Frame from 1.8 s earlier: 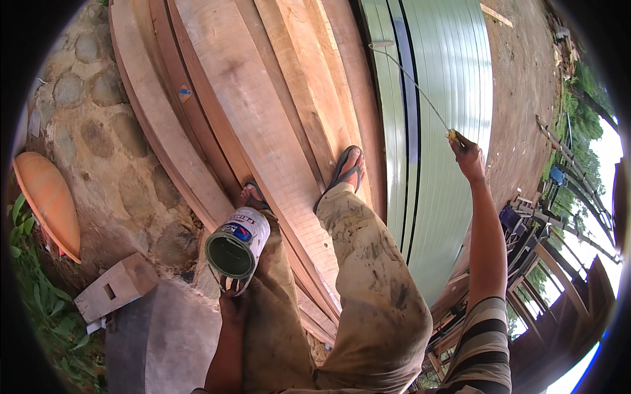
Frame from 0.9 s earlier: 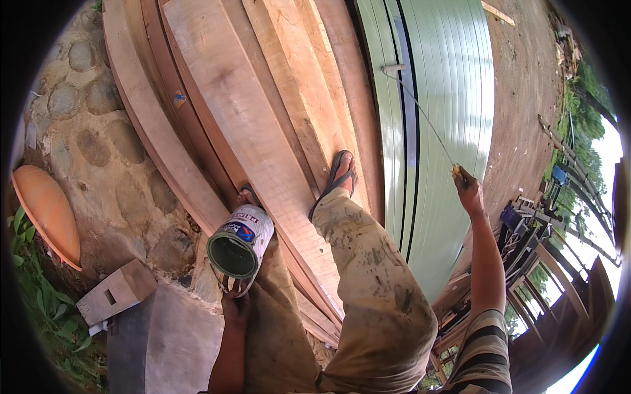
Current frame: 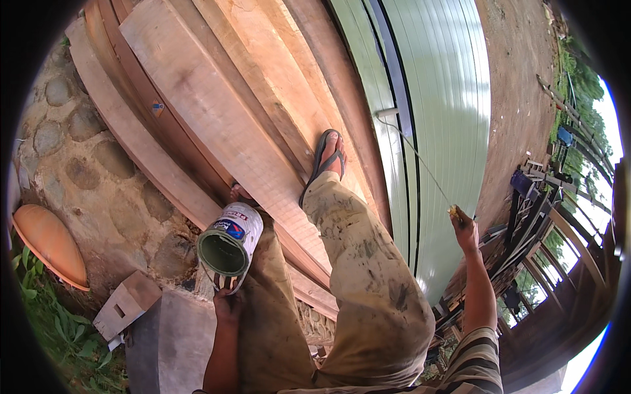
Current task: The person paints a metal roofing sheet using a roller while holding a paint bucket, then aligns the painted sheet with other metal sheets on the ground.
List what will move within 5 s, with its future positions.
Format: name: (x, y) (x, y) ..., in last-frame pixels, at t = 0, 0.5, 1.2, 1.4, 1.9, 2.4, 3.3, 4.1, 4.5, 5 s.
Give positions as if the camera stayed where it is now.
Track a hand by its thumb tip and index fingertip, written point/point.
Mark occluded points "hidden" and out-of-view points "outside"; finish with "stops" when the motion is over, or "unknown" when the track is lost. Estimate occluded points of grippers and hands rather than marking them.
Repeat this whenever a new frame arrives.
open can of green paint: (231, 240) (234, 237) (238, 236) (237, 237) (222, 241) (226, 234) (237, 238) (228, 245) (234, 244) (243, 247)
long-handled paint roller: (429, 172) (401, 38) (401, 81) (419, 160) (437, 194) (441, 141) (430, 80) (444, 177) (447, 185) (437, 74)
left hand: (229, 291)/(219, 270) (235, 288)/(225, 267) (240, 288)/(229, 267) (237, 288)/(226, 267) (221, 291)/(210, 269) (222, 285)/(210, 262) (237, 290)/(225, 268) (225, 295)/(212, 272) (233, 297)/(220, 271) (245, 297)/(231, 275)
right hand: (454, 214)/(459, 205) (429, 75)/(434, 72) (435, 135)/(441, 126) (442, 210)/(448, 201) (456, 240)/(462, 233) (465, 188)/(469, 180) (460, 130)/(464, 123) (463, 219)/(468, 211) (466, 225)/(470, 217) (469, 122)/(473, 115)

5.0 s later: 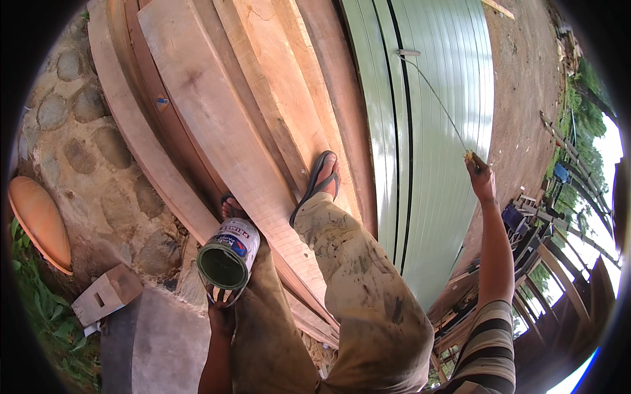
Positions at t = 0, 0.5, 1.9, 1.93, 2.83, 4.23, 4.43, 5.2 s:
open can of green paint: (229, 254) (229, 250) (213, 250) (216, 251) (217, 251) (149, 299) (138, 300) hidden
long-handled paint roller: (444, 108) (428, 23) (426, 154) (426, 138) (410, 91) (367, 178) (295, 118) hidden
left hand: (225, 305)/(213, 280) (227, 303)/(216, 279) (206, 301)/(196, 273) (207, 301)/(198, 273) (212, 303)/(204, 277) (167, 339)/(155, 316) (155, 339)/(145, 317) unknown
right hand: (469, 160)/(473, 153) (456, 62)/(462, 63) (449, 203)/(454, 193) (449, 193)/(455, 184) (438, 143)/(445, 137) (395, 282)/(412, 256) (363, 260)/(387, 224) unknown

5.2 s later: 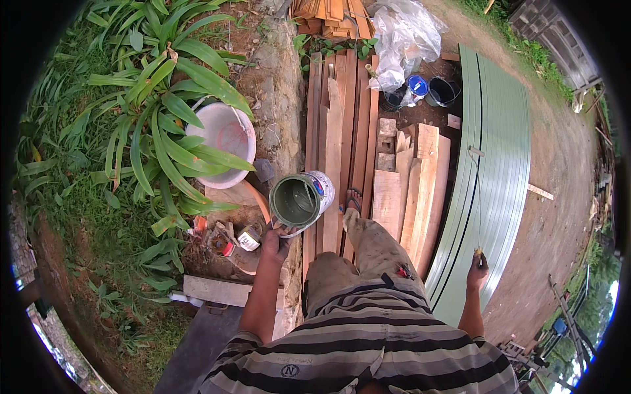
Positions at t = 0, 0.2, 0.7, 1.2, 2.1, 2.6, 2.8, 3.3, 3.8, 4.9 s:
open can of green paint: (301, 199) (291, 165) (297, 143) (297, 86) (320, 30) (392, 6) (426, 1) outside (438, 2) outside
long-handled paint roller: (479, 212) (527, 200) (559, 144) (542, 42) (533, 82) (512, 145) (516, 136) (517, 118) (507, 109) (517, 48)
left hand: (283, 232)/(279, 214) (275, 207)/(270, 188) (284, 176)/(279, 165) (280, 111)/(275, 106) (306, 42)/(296, 42) (389, 1)/(382, 7) outside/(415, 0) outside outside outside
right hand: (477, 254)/(481, 252) (520, 242)/(524, 242) (552, 193)/(553, 198) (547, 72)/(547, 81) (526, 102)/(520, 110) (512, 144)/(505, 150) (516, 139)/(510, 144) (519, 123)/(514, 130) (508, 92)/(504, 101) (517, 46)/(515, 52)

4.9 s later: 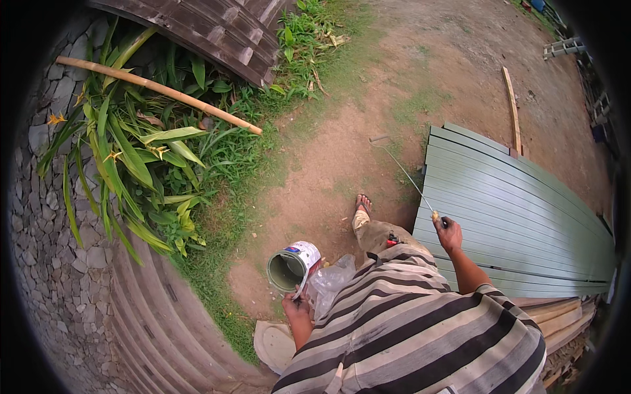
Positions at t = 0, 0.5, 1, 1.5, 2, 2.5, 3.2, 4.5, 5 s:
open can of green paint: (294, 266) (270, 121) (334, 39) (407, 30) (451, 52) (461, 84) stops
long-handled paint roller: (411, 181) (341, 94) (372, 2) (432, 19) (485, 52) (485, 83) (489, 88) stops
left hand: (291, 294)/(289, 285) (270, 147)/(263, 141) (318, 58)/(315, 51) (385, 33)/(391, 34) (433, 48)/(437, 52) (443, 75)/(446, 76) (435, 67)/(433, 67) (416, 76)/(419, 82) (420, 79)/(422, 84)
right hand: (434, 219)/(440, 221) (411, 112)/(410, 100) (411, 13)/(413, 12) outside/(458, 1) (448, 79)/(447, 91) (386, 67)/(388, 79) (386, 69)/(385, 79) (434, 126)/(438, 139) (432, 131)/(432, 145)

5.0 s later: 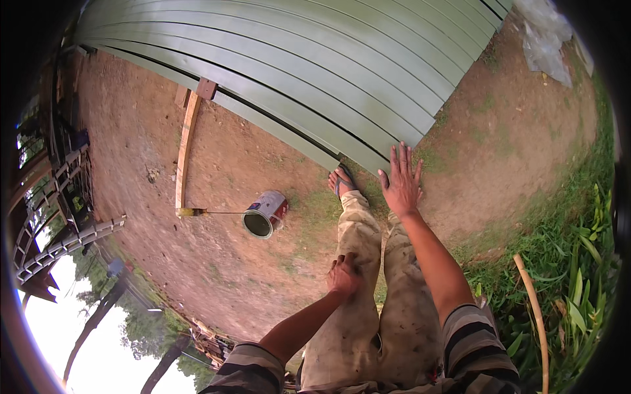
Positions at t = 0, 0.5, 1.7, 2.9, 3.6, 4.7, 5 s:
long green metal tube: (261, 106) (234, 95) (228, 87) (240, 92) (232, 88) (246, 94) (246, 94)
long green metal tube: (267, 95) (267, 95) (267, 95) (252, 78) (241, 70) (254, 76) (254, 76)
long green metal tube: (274, 82) (274, 82) (274, 82) (274, 82) (274, 82) (269, 58) (265, 60)
left hand: (356, 263)/(351, 251) (341, 143)/(340, 148) (350, 140)/(336, 152) (343, 148)/(327, 142) (348, 134)/(326, 127) (364, 151)/(351, 139) (362, 181)/(352, 168)
right hand: (384, 170)/(397, 147) (387, 164)/(388, 164) (388, 162)/(383, 171) (406, 146)/(404, 147) (402, 151)/(398, 163) (415, 135)/(412, 140) (417, 129)/(413, 136)

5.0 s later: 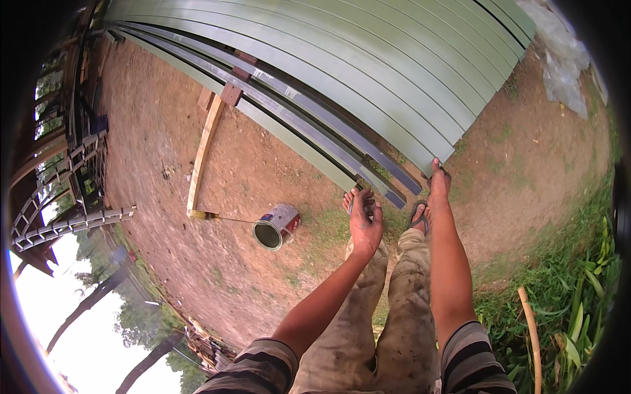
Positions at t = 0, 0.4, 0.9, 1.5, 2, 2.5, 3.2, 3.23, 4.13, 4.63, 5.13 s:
long green metal tube: (293, 74) (282, 68) (282, 66) (294, 82) stops
left hand: (377, 204)/(368, 191) (354, 276)/(348, 262) (351, 274)/(347, 258) (367, 262)/(361, 249) (383, 264)/(377, 252) (383, 264)/(375, 252) (385, 266)/(377, 253) (385, 265)/(378, 254) (387, 264)/(380, 253) stops
right hand: (434, 157)/(430, 163) (434, 158)/(428, 174) (443, 162)/(438, 175) (446, 156)/(449, 158) (460, 149)/(453, 159) (458, 138)/(453, 143) (475, 132)/(466, 135) (473, 128)/(465, 132) (468, 126)/(462, 133) (464, 121)/(459, 126) (460, 122)/(458, 131)

